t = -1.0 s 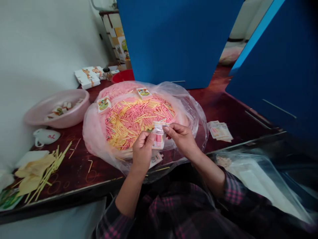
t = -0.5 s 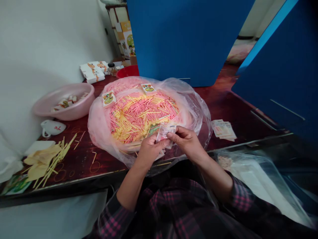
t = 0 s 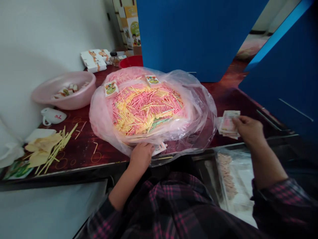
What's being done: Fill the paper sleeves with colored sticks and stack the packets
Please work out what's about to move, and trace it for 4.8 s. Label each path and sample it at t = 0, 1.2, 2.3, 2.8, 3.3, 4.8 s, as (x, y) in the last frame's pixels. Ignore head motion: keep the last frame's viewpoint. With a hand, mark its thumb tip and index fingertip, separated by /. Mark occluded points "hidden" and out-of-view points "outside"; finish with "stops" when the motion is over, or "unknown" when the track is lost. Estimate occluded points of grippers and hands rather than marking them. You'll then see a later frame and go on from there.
printed paper sleeve: (158, 147) (152, 138) (144, 120) (142, 119) (139, 118) (147, 112)
left hand: (153, 148)/(154, 149) (152, 134)/(151, 125) (139, 119)/(142, 121) (138, 119)/(141, 121) (137, 117)/(138, 118) (146, 110)/(144, 113)

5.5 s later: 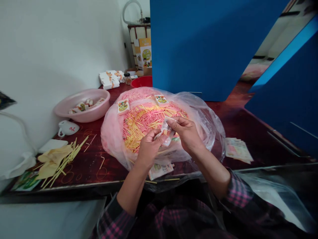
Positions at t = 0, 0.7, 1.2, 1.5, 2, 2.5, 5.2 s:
printed paper sleeve: (167, 131) (188, 138) (249, 140) (233, 146) (233, 147) (235, 149) (235, 149)
printed paper sleeve: (160, 169) (160, 169) (160, 169) (160, 169) (160, 169) (177, 158) (155, 138)
left hand: (168, 134)/(165, 133) (184, 144)/(179, 146) (172, 166)/(173, 165) (160, 166)/(162, 168) (160, 161)/(162, 162) (173, 163)/(176, 160) (143, 137)/(145, 141)
right hand: (166, 121)/(167, 123) (188, 141)/(183, 140) (250, 136)/(249, 135) (233, 143)/(235, 142) (234, 143)/(238, 138) (176, 164)/(174, 166) (156, 109)/(159, 116)

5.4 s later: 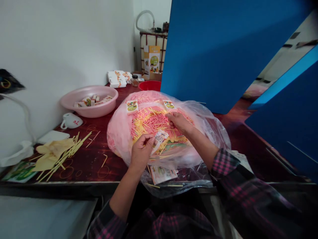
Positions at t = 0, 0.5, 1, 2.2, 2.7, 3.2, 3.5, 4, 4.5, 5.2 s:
printed paper sleeve: (160, 140) (163, 143) (154, 138) (178, 140) (182, 147) (171, 148) (170, 148) (178, 152) (179, 152) (191, 149)
small bunch of colored sticks: (170, 120) (177, 121) hidden hidden (184, 131) (183, 141) (181, 143) (196, 134) (176, 147) hidden
left hand: (154, 139)/(154, 140) (158, 140)/(156, 141) (151, 138)/(147, 140) (174, 137)/(172, 138) (179, 143)/(174, 145) (168, 142)/(168, 144) (166, 143)/(165, 145) (177, 146)/(172, 148) (174, 145)/(171, 147) (185, 155)/(180, 152)
right hand: (166, 114)/(169, 121) (175, 113)/(177, 121) (161, 123)/(160, 123) (167, 145)/(172, 150) (189, 121)/(180, 135) (174, 142)/(185, 150) (176, 142)/(180, 149) (199, 121)/(177, 124) (177, 131)/(171, 124) (188, 148)/(185, 144)

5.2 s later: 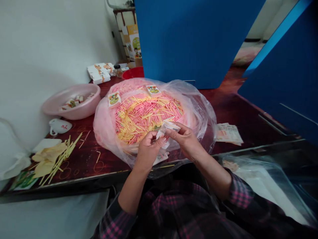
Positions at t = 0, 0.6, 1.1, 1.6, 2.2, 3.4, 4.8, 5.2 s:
printed paper sleeve: (167, 131) (216, 140) (223, 133) stops
printed paper sleeve: (161, 156) (161, 156) (161, 156) (161, 156) (165, 154) (157, 144) (149, 144) (149, 140)
left hand: (167, 138)/(163, 137) (178, 153)/(178, 149) (157, 157)/(160, 159) (156, 153)/(158, 155) (160, 154)/(162, 157) (153, 141)/(153, 139) (142, 140)/(143, 142) (142, 138)/(143, 140)
right hand: (165, 130)/(165, 128) (217, 128)/(209, 128) (218, 125)/(216, 126) (226, 121)/(221, 118) (170, 152)/(170, 157) (152, 137)/(162, 145) unknown

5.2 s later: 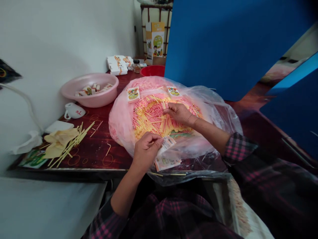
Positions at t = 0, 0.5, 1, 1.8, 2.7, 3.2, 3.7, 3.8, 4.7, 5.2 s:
printed paper sleeve: (167, 143) (164, 138) (172, 140) (176, 138) (191, 138) (292, 142) (253, 151) stops
printed paper sleeve: (168, 162) (168, 162) (168, 162) (168, 162) (168, 162) (168, 162) (168, 162) (168, 162) (179, 156) (172, 155)
small bunch of colored sticks: (164, 107) (170, 104) (196, 112) (177, 128) hidden hidden hidden hidden hidden hidden
left hand: (162, 140)/(162, 142) (162, 135)/(157, 135) (170, 133)/(166, 133) (172, 131)/(168, 131) (184, 143)/(178, 135) (180, 156)/(176, 151) (168, 157)/(169, 158) (167, 157)/(168, 157) (183, 157)/(178, 142) (172, 150)/(173, 148)
right hand: (164, 110)/(166, 115) (168, 107)/(169, 112) (188, 115)/(179, 117) (177, 118)/(169, 124) (184, 137)/(186, 141) (266, 135)/(259, 129) (245, 143)/(244, 136) (250, 141)/(249, 134) (192, 154)/(190, 160) (175, 147)/(184, 157)

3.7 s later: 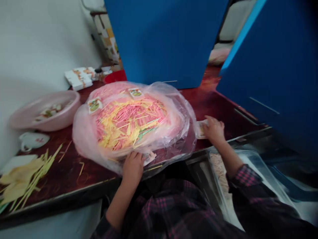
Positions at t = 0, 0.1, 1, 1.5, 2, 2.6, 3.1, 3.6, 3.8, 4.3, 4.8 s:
printed paper sleeve: (149, 157) (149, 157) (151, 154) (144, 155) (139, 149) (138, 146) (139, 143) (137, 141) (140, 141) (142, 147) (144, 147)
small bunch of colored sticks: hidden hidden hidden hidden hidden hidden (133, 111) (133, 103) (131, 116) (132, 134) (134, 141)
left hand: (142, 158)/(144, 158) (142, 158)/(144, 157) (145, 154)/(140, 142) (132, 152)/(135, 150) (123, 151)/(125, 153) (124, 148)/(127, 150) (125, 145)/(126, 144) (124, 145)/(124, 145) (128, 145)/(127, 145) (131, 145)/(131, 147) (133, 146)/(133, 149)
right hand: (204, 124)/(203, 118) (205, 121)/(204, 116) (146, 150)/(150, 156) (131, 149)/(145, 154) (143, 122)/(135, 126) (142, 122)/(136, 126) (131, 116)/(136, 119) (126, 109)/(129, 116) (124, 117)/(122, 123) (123, 137)/(122, 132) (128, 120)/(117, 138)

